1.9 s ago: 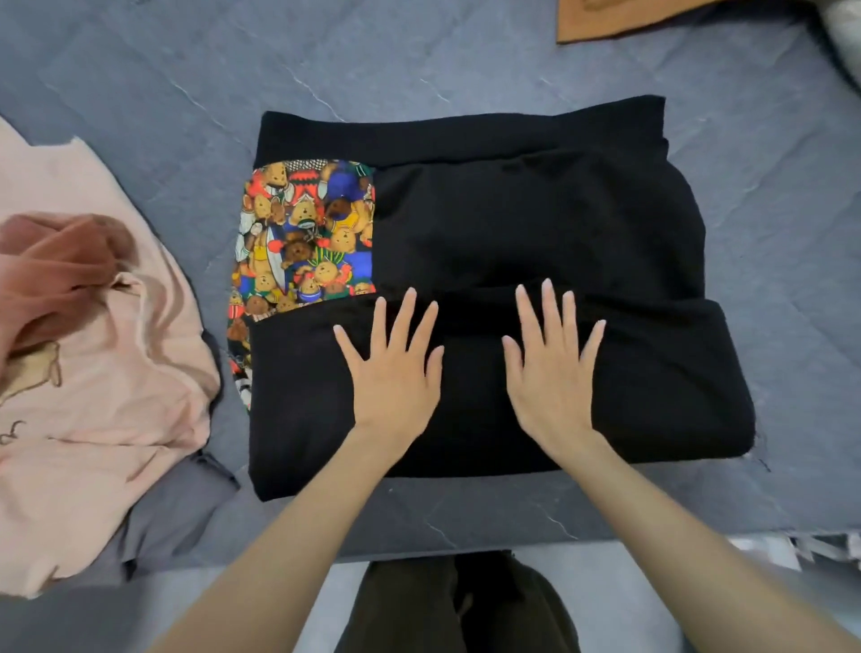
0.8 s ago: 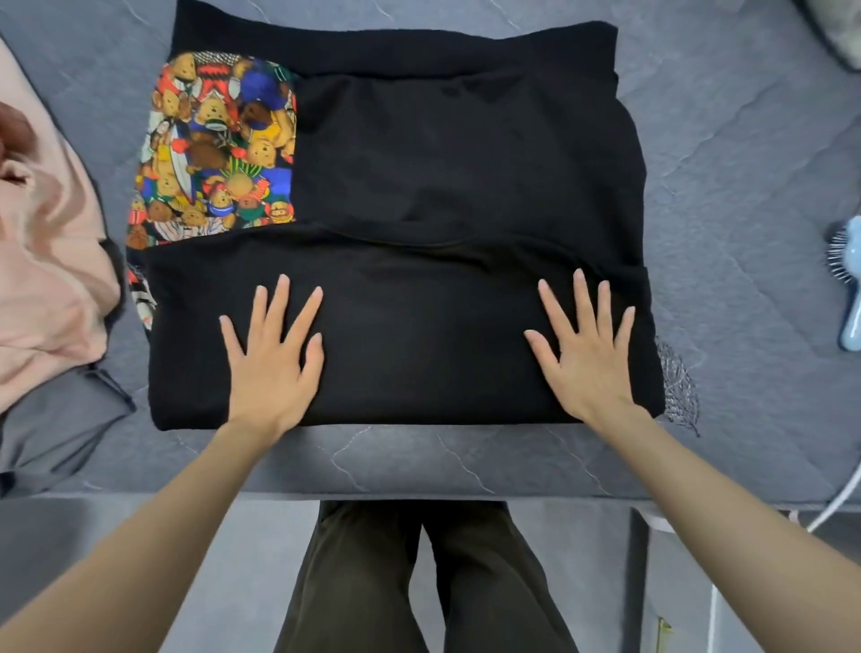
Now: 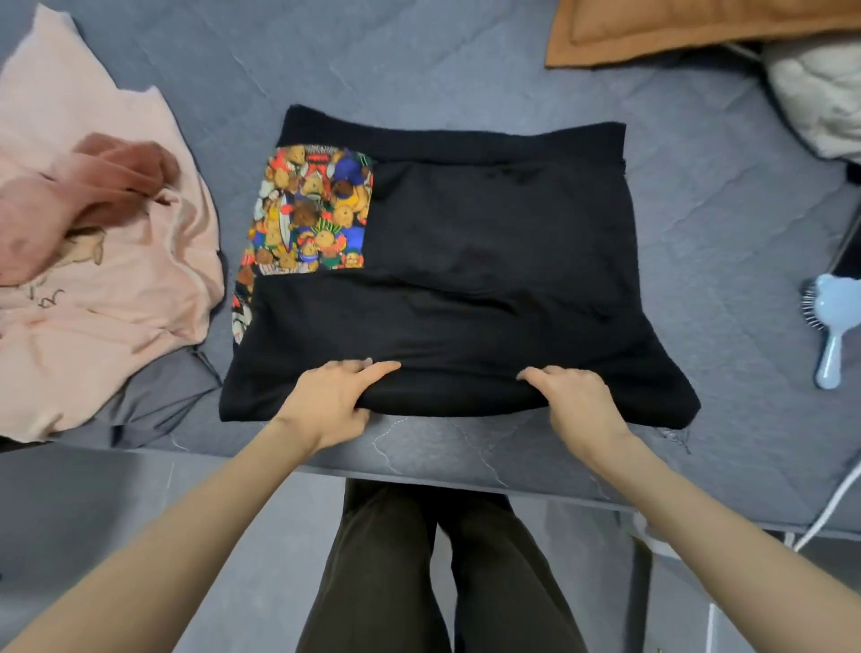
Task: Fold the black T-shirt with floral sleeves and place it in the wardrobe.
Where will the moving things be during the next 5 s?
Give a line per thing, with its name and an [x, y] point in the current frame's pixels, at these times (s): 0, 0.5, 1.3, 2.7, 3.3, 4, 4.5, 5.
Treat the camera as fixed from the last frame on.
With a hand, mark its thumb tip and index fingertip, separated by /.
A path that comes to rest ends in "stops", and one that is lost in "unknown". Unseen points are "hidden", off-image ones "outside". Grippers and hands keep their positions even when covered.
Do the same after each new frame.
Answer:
black T-shirt with colorful patterned sleeves: [451, 276] [451, 331] [450, 292] [455, 319] [460, 318] [454, 364] [560, 55] [511, 296]
left hand: [365, 401]/[397, 352] [357, 330]/[354, 305] [423, 288]/[420, 243] [406, 310]/[394, 324] [407, 278]/[376, 260] [379, 361]/[389, 272] [424, 258]/[435, 153] [452, 314]/[410, 249]
right hand: [561, 400]/[518, 364] [584, 336]/[558, 301] [472, 301]/[498, 253] [536, 317]/[498, 310] [521, 323]/[552, 266] [546, 379]/[552, 330] [620, 278]/[642, 204] [559, 341]/[606, 306]

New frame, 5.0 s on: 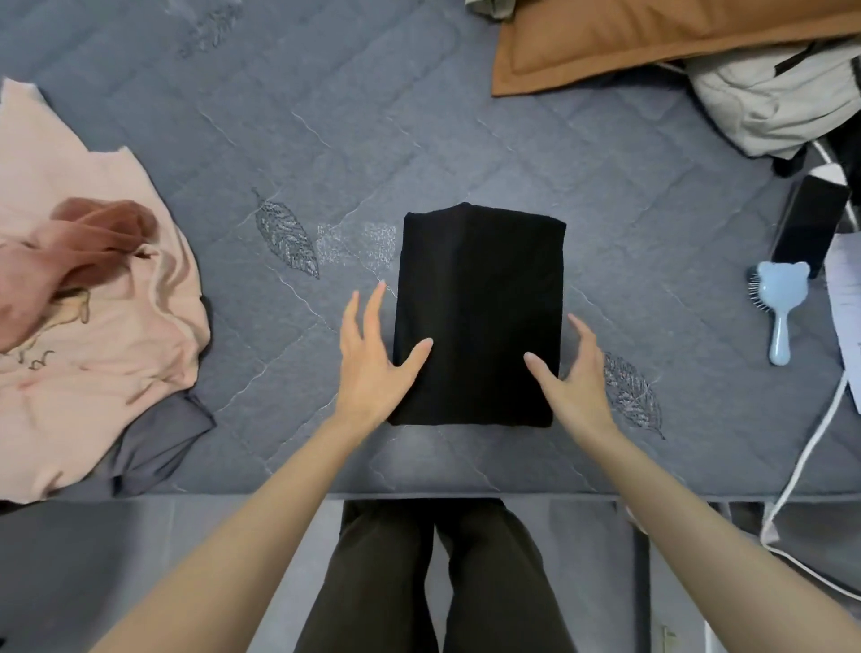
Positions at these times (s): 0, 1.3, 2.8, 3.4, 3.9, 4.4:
left hand: [427, 338]/[383, 282] [440, 291]/[402, 256] unknown
right hand: [528, 352]/[566, 315] [494, 299]/[537, 260] unknown

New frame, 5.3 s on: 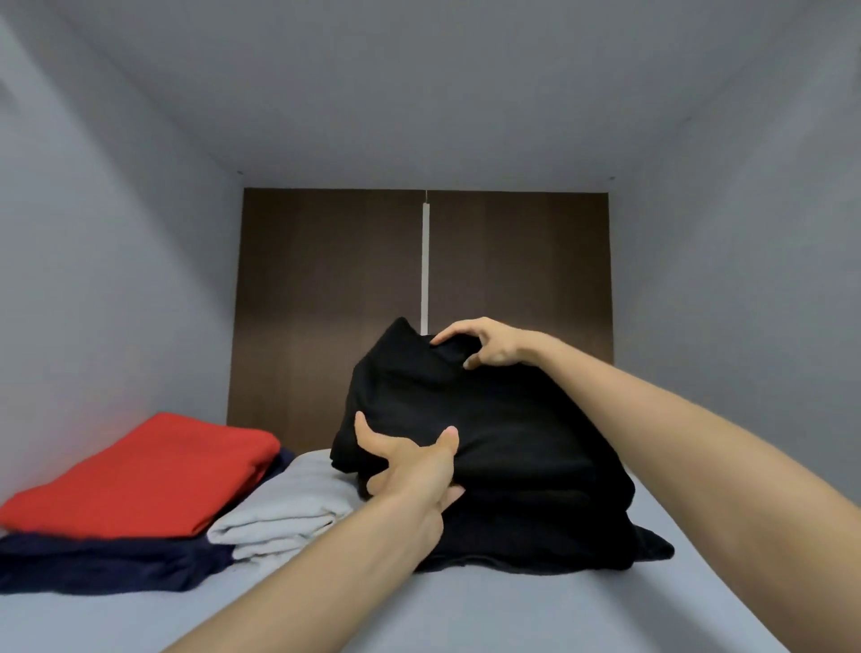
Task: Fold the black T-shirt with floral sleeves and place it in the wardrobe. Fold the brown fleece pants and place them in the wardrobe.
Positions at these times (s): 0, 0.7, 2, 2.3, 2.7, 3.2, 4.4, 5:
black T-shirt with colorful patterned sleeves: [478, 424] [472, 459] [491, 470] [489, 467] [495, 464] [495, 464] hidden hidden
left hand: [447, 426]/[355, 413] [424, 383]/[424, 388] [460, 418]/[457, 407] [457, 419]/[454, 404] [454, 405]/[449, 377] outside/[502, 573] unknown
right hand: [473, 370]/[440, 347] [465, 393]/[461, 395] [504, 421]/[500, 399] [515, 424]/[505, 406] [550, 411]/[532, 383] outside/[632, 645] unknown

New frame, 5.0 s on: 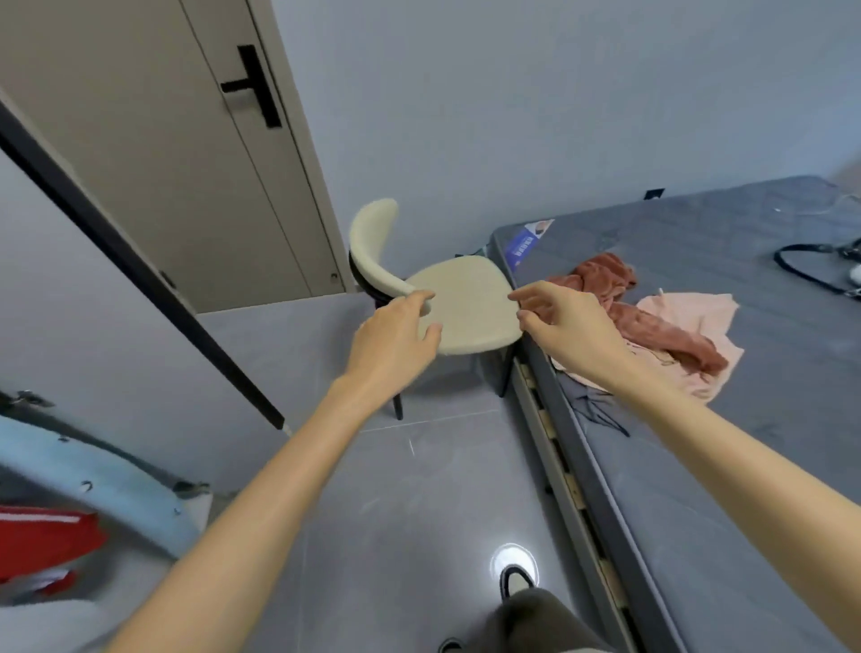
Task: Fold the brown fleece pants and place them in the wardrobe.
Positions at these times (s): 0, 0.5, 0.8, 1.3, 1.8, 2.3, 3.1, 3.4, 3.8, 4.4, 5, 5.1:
brown fleece pants: [626, 307] [626, 307] [626, 307] [626, 307] [601, 302] [602, 270] [618, 321] [611, 332] [620, 332] [624, 330] [635, 284] [639, 280]
left hand: [436, 315]/[432, 283] [551, 298]/[551, 280] [567, 269]/[566, 259] [566, 251]/[565, 254] [564, 276]/[566, 271] [589, 260]/[581, 233] [591, 283]/[590, 270] [599, 284]/[576, 279] [599, 280]/[601, 282] [559, 311]/[538, 321] [592, 251]/[590, 261] [597, 241]/[596, 254]
right hand: [520, 312]/[508, 299] [622, 314]/[611, 303] [636, 283]/[625, 276] [621, 270]/[618, 266] [590, 288]/[619, 276] [613, 241]/[614, 220] [642, 308]/[637, 307] [624, 303]/[637, 302] [660, 300]/[656, 298] [603, 292]/[597, 289] [592, 276]/[592, 268] [609, 266]/[606, 264]

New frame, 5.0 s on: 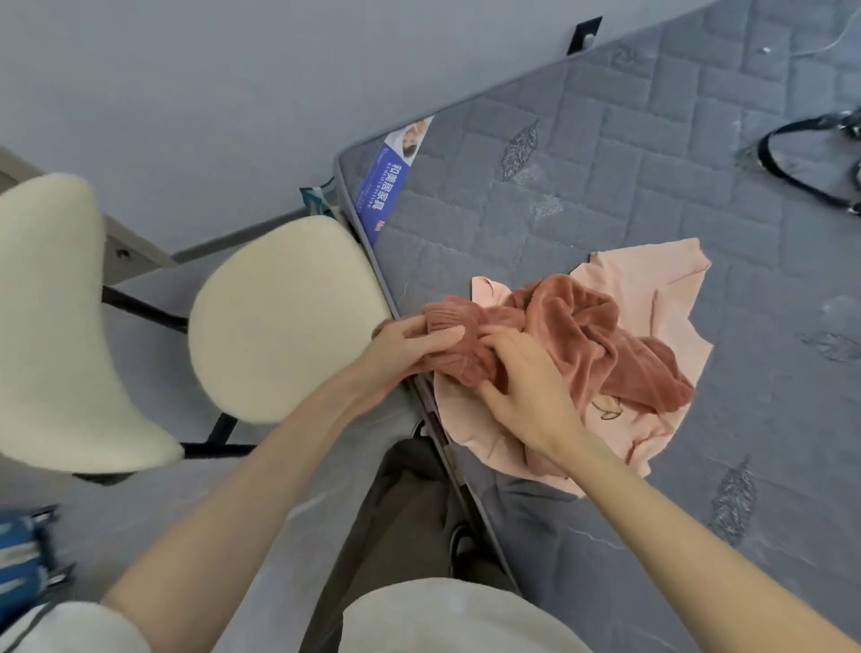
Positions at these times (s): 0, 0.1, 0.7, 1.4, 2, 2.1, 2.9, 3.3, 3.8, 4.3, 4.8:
brown fleece pants: [558, 339] [569, 363] outside hidden hidden hidden hidden outside outside hidden hidden
left hand: [463, 331]/[466, 328] [464, 339]/[472, 340] [391, 615]/[358, 538] unknown
right hand: [471, 375]/[471, 347] [499, 385]/[492, 372] outside unknown

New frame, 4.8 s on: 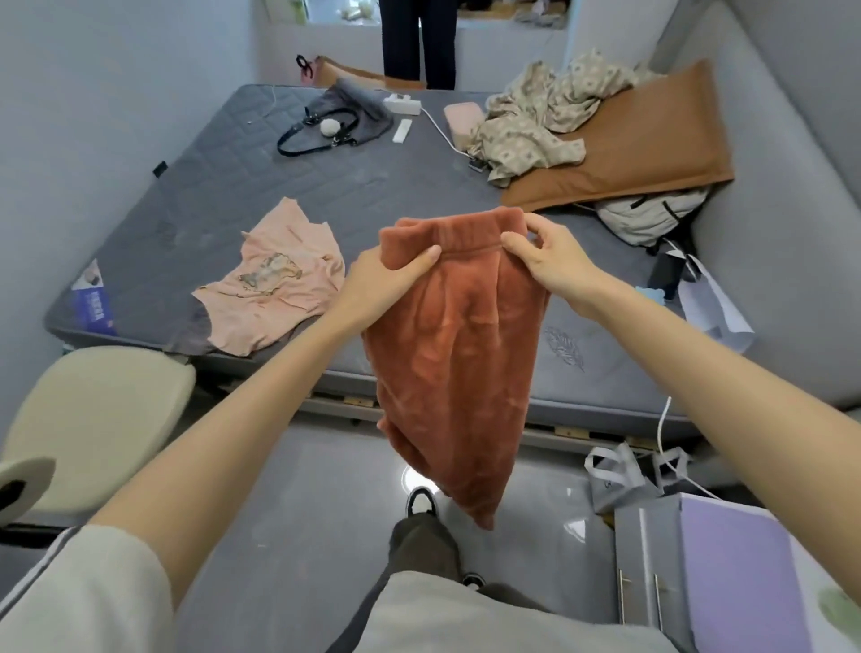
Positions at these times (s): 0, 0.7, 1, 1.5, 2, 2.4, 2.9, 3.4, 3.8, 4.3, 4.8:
brown fleece pants: [457, 357] [495, 210] [495, 220] [498, 256] [493, 303] [493, 311] [494, 252] [488, 283] [487, 289] [486, 288] [481, 274]
left hand: [440, 245]/[427, 258] [505, 116]/[486, 116] [503, 142]/[490, 143] [487, 228]/[486, 209] [474, 279]/[447, 282] [487, 271]/[462, 283] [477, 207]/[467, 205] [460, 285]/[454, 283] [462, 323]/[462, 321] [483, 325]/[484, 334] [449, 301]/[446, 304]
right hand: [503, 233]/[492, 219] [559, 101]/[554, 87] [547, 146]/[547, 139] [537, 203]/[532, 207] [527, 286]/[543, 292] [507, 284]/[523, 295] [510, 218]/[520, 219] [510, 284]/[515, 288] [499, 314]/[500, 317] [498, 335]/[503, 340] [501, 314]/[504, 318]

